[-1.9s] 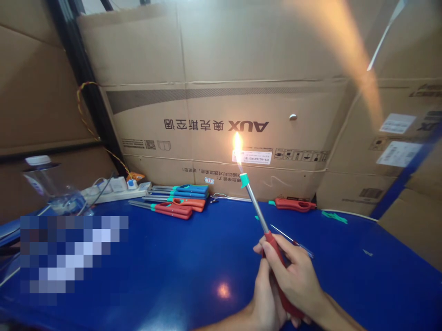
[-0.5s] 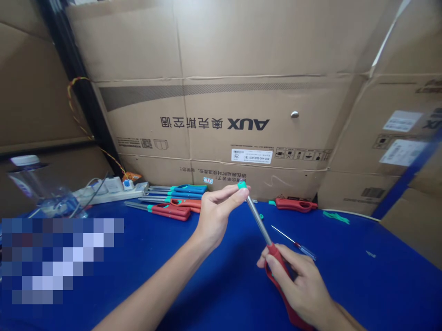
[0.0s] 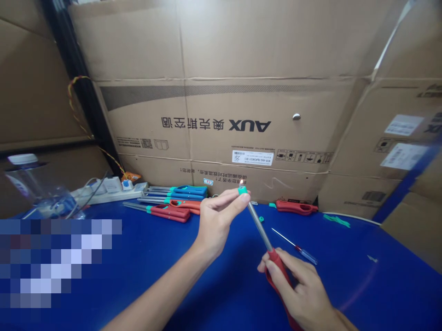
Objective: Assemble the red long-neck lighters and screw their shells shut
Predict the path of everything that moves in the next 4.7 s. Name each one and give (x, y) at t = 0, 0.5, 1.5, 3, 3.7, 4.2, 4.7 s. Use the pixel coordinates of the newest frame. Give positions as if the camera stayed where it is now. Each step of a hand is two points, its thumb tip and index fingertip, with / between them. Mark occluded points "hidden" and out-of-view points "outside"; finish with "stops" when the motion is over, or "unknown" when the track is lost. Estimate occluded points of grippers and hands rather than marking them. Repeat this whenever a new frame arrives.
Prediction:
red long-neck lighter: (275, 257) (274, 261) (272, 261) (269, 271) (270, 269) (286, 277) (288, 290)
green plastic collar: (243, 190) (241, 193) (238, 194) (234, 204) (235, 202) (248, 233) (247, 258)
left hand: (250, 197)/(251, 193) (250, 198)/(250, 193) (245, 199)/(246, 194) (240, 211)/(246, 206) (244, 207)/(244, 200) (253, 245)/(249, 231) (257, 277)/(261, 246)
right hand: (269, 262)/(262, 268) (269, 266)/(263, 270) (268, 264)/(262, 266) (263, 275)/(259, 287) (264, 271)/(259, 283) (296, 277)/(294, 307) (305, 292)/outside

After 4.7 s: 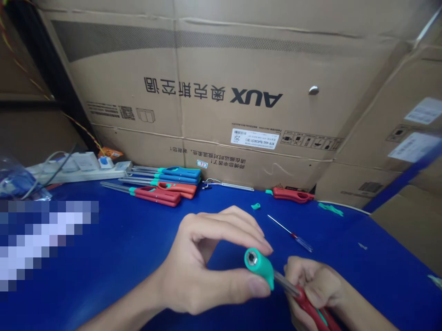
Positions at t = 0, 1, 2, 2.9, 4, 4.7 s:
red long-neck lighter: (301, 296) (298, 292) (295, 281) (282, 263) (279, 269) (276, 258)
green plastic collar: (260, 267) (261, 264) (256, 255) (242, 231) (258, 243) (248, 230)
left hand: (274, 294)/(284, 253) (280, 292)/(284, 251) (276, 282)/(280, 248) (260, 248)/(261, 230) (271, 259)/(277, 245) (231, 207)/(232, 196)
right hand: (312, 290)/(310, 328) (307, 294)/(301, 322) (301, 296)/(289, 312) (272, 269)/(269, 276) (273, 282)/(268, 300) (265, 263)/(263, 281)

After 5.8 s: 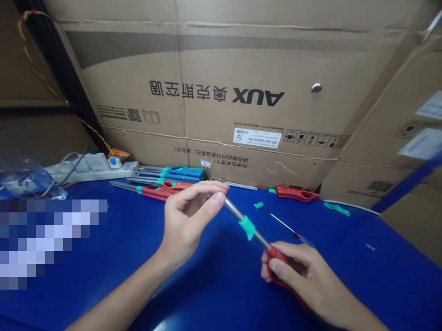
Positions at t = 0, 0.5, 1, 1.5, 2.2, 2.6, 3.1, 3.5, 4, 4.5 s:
red long-neck lighter: (274, 254) (274, 252) (277, 261) (278, 270) (277, 277) (273, 270) (267, 256) (270, 261) (271, 260) (261, 249)
green plastic collar: (248, 227) (249, 226) (260, 239) (269, 256) (270, 260) (266, 251) (260, 238) (264, 244) (264, 242) (254, 232)
left hand: (223, 195)/(226, 190) (242, 222)/(243, 198) (266, 247)/(268, 239) (279, 271)/(274, 261) (286, 275)/(281, 271) (278, 253)/(284, 265) (270, 239)/(278, 250) (274, 245)/(284, 262) (272, 244)/(279, 247) (262, 235)/(271, 237)
right hand: (264, 258)/(264, 275) (264, 256)/(263, 273) (270, 272)/(268, 292) (275, 281)/(268, 308) (279, 275)/(268, 292) (279, 258)/(260, 290) (274, 273)/(266, 281) (250, 295)/(261, 287) (265, 328)/(261, 289) (248, 270)/(253, 281)

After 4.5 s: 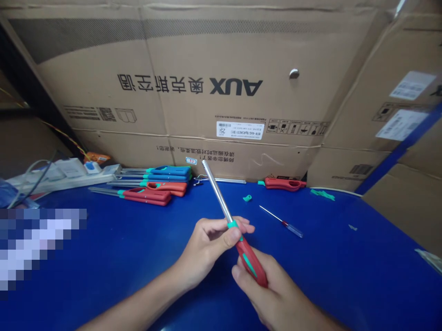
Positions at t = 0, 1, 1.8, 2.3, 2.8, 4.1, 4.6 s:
red long-neck lighter: (241, 244) (230, 220) (209, 210) (213, 202) (227, 219) (254, 284) (240, 254)
green plastic collar: (233, 227) (222, 206) (197, 202) (199, 193) (230, 201) (274, 293) (253, 274)
left hand: (240, 230)/(251, 230) (228, 205)/(232, 212) (229, 210)/(230, 209) (227, 209)/(225, 203) (245, 228)/(235, 229) (264, 284)/(266, 247) (224, 229)/(230, 225)
right hand: (229, 266)/(236, 276) (231, 266)/(232, 256) (254, 234)/(245, 226) (249, 228)/(245, 242) (330, 207)/(332, 210) (327, 216)/(331, 216) (268, 233)/(269, 233)

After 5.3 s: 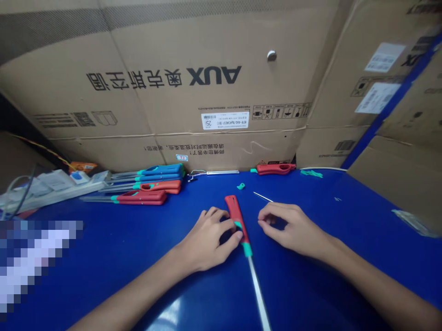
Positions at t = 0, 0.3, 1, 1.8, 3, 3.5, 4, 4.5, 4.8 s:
red long-neck lighter: (242, 232) (223, 228) (198, 242) (203, 247) stops
green plastic collar: (247, 249) (227, 247) (181, 242) (186, 246) stops
left hand: (241, 233)/(237, 236) (221, 239)/(229, 234) (240, 254)/(239, 241) (248, 259)/(240, 246) stops
right hand: (263, 221)/(261, 226) (267, 212)/(265, 216) (252, 237)/(246, 243) (253, 238)/(245, 245) (253, 244)/(247, 251) (260, 244)/(248, 250) (260, 245)/(247, 251) (254, 245)/(251, 251) (252, 244)/(252, 248)

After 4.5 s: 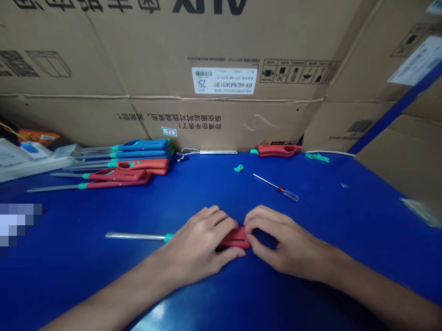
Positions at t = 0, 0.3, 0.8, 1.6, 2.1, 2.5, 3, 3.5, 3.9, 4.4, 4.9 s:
small screwdriver with clear purple handle: (280, 189) (280, 189) (280, 189) (280, 198) (278, 210) (277, 213) (276, 214) (269, 221) (265, 223) stops
left hand: (243, 251)/(236, 236) (244, 252)/(237, 238) (244, 252)/(242, 233) (243, 251)/(251, 234) (243, 255)/(247, 248) stops
right hand: (254, 237)/(250, 244) (251, 236)/(251, 241) (267, 203)/(266, 210) (275, 201)/(277, 197) (276, 200)/(277, 209) (275, 204)/(277, 211) (273, 207)/(275, 213) (261, 225)/(258, 227) (252, 234)/(255, 239) (248, 236)/(257, 242) (246, 234)/(257, 239)

